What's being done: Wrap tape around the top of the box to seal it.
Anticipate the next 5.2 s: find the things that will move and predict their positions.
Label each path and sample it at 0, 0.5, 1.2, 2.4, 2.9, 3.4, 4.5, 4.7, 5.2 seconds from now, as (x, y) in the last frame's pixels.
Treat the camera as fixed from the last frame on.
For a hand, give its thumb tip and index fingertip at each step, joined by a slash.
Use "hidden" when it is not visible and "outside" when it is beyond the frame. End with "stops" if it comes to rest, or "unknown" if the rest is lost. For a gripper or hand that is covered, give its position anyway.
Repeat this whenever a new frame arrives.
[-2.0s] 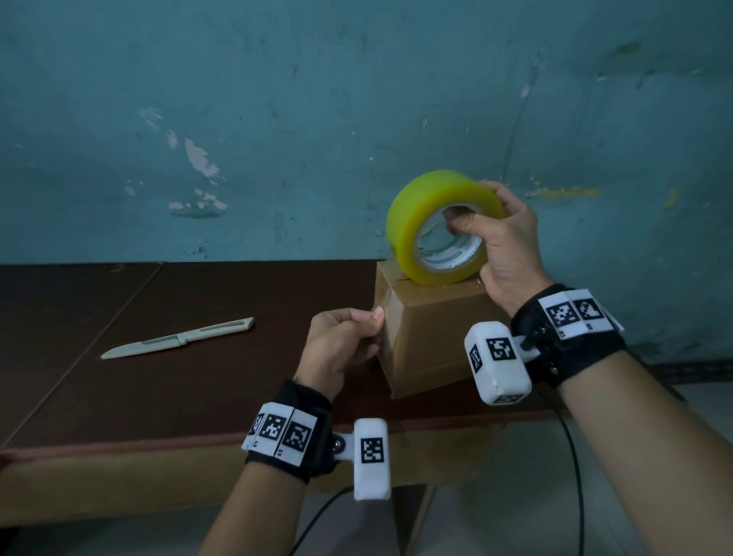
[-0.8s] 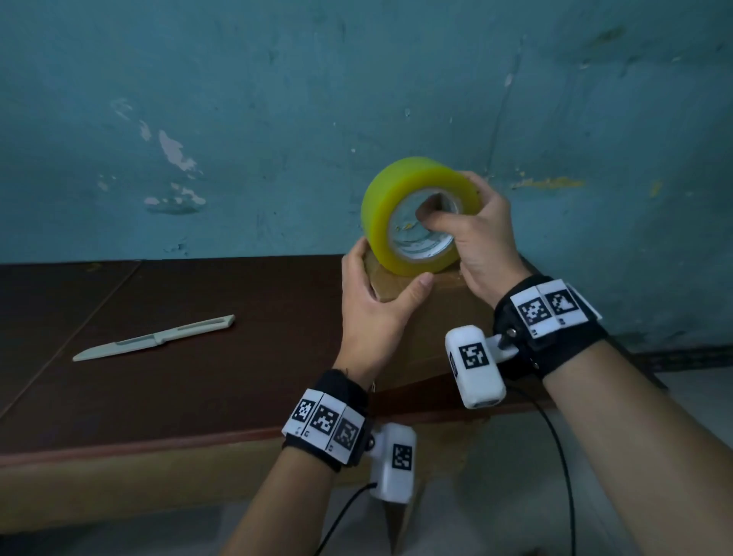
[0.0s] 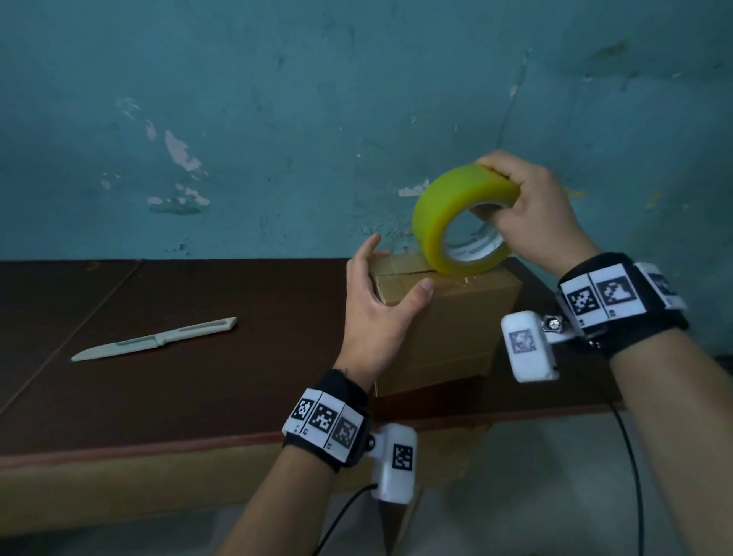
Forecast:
yellow tape roll: (466, 220) (482, 224) (477, 226) (467, 224) (499, 223) (532, 253) (523, 280) stops
brown cardboard box: (442, 322) (443, 322) (442, 322) (416, 324) (412, 322) (404, 320) (404, 319) (404, 320) (394, 314)
left hand: (430, 281)/(380, 235) (427, 282)/(386, 233) (427, 281)/(389, 236) (386, 285)/(348, 242) (382, 281)/(351, 239) (376, 280)/(347, 237) (373, 279)/(376, 257) (372, 278)/(377, 262) (378, 285)/(406, 248)
right hand: (471, 209)/(467, 186) (510, 207)/(464, 175) (510, 210)/(447, 176) (478, 237)/(488, 274) (514, 227)/(514, 234) (550, 247)/(553, 244) (532, 280)/(533, 276) (530, 280)/(531, 275) (531, 286)/(530, 280)

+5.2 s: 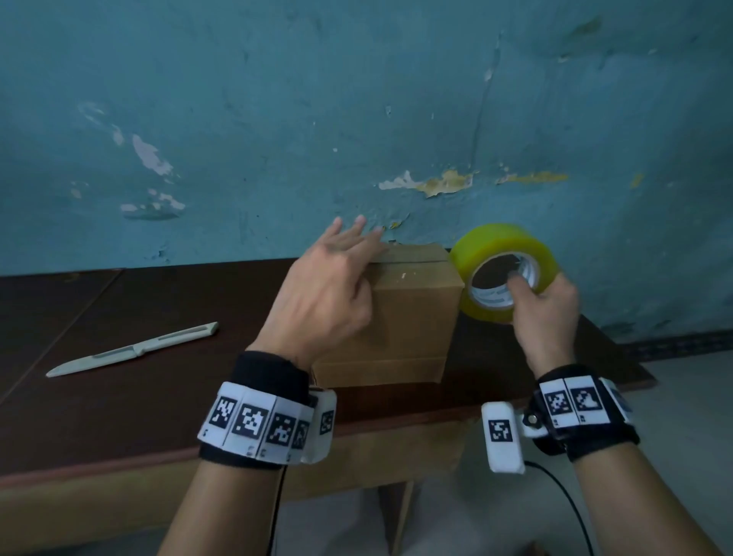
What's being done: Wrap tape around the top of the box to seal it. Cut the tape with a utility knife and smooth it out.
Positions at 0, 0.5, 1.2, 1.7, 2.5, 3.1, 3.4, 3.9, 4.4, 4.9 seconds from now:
yellow tape roll: (503, 273) (500, 276) (490, 307) (486, 309) (479, 308) (472, 317) stops
white-handled knife: (151, 345) (151, 345) (151, 345) (151, 345) (151, 345) (151, 345) (151, 345) (171, 336) (346, 210) (437, 252)
white knife sheath: (94, 361) (94, 361) (94, 361) (94, 361) (94, 361) (94, 361) (94, 361) (85, 385) (258, 203) (337, 250)
left hand: (353, 282)/(382, 242) (429, 286)/(423, 241) (465, 306)/(414, 252) (465, 304)/(413, 250) (463, 304)/(413, 249) (444, 289)/(407, 233) (182, 239)/(194, 242) (200, 327)/(204, 323) (380, 214)/(393, 205) (410, 261)/(415, 250)
right hand: (514, 274)/(513, 268) (508, 277)/(510, 274) (504, 307)/(511, 300) (500, 309)/(509, 298) (494, 304)/(501, 275) (489, 324)/(497, 266) (483, 307)/(503, 252) (496, 287)/(521, 245) (420, 268)/(439, 213) (480, 255)/(480, 250)

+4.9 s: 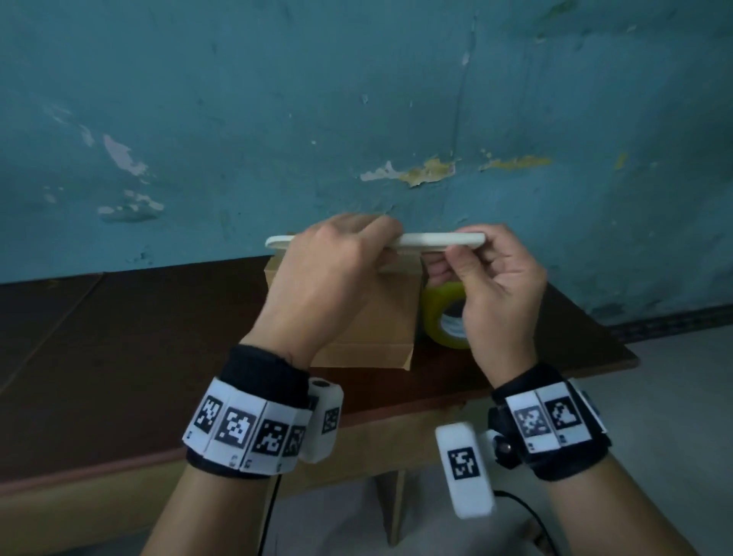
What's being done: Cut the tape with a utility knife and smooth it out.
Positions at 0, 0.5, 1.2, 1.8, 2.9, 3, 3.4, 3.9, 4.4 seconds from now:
white-handled knife: (403, 241) (416, 255) (413, 255) (481, 247) (440, 288) (434, 297) (422, 314) (481, 266) (548, 311)
white knife sheath: (304, 243) (362, 256) (307, 247) (254, 300) hidden hidden hidden hidden hidden
left hand: (384, 251)/(389, 240) (372, 258)/(371, 253) (322, 247)/(314, 255) (264, 298)/(256, 307) (375, 323)/(370, 230) (376, 322)/(370, 229) (374, 319)/(368, 229) (371, 317)/(364, 226) (372, 316)/(363, 224)
right hand: (453, 242)/(453, 237) (422, 262)/(425, 237) (457, 257)/(453, 253) (487, 252)/(489, 252) (455, 298)/(442, 269) (444, 315)/(431, 308) (415, 335)/(416, 337) (509, 279)/(485, 269) (552, 317)/(544, 325)

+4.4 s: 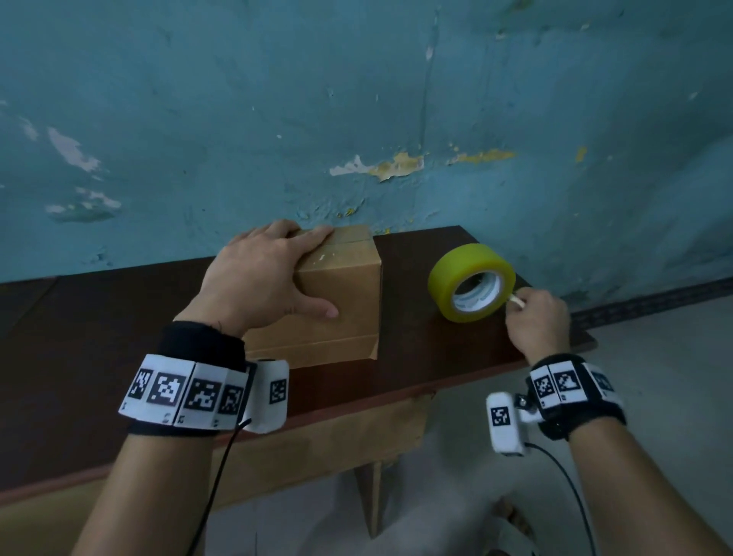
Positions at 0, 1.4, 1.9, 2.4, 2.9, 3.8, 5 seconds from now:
brown cardboard box: (310, 297) (313, 298) (313, 299) (313, 298) (315, 298) (305, 287) (326, 260)
white-handled knife: (514, 299) (492, 312) stops
left hand: (341, 310)/(330, 218) (342, 311)/(332, 222) (341, 313)/(333, 222) (344, 311)/(338, 217) (345, 311)/(339, 220) (334, 305)/(308, 204) (300, 306)/(282, 272)
right hand: (518, 305)/(511, 313) (355, 293)/(370, 263) (345, 278)/(386, 227) (349, 300)/(373, 260) (364, 287)/(368, 261) (394, 269)/(394, 230) (372, 278)/(385, 247)

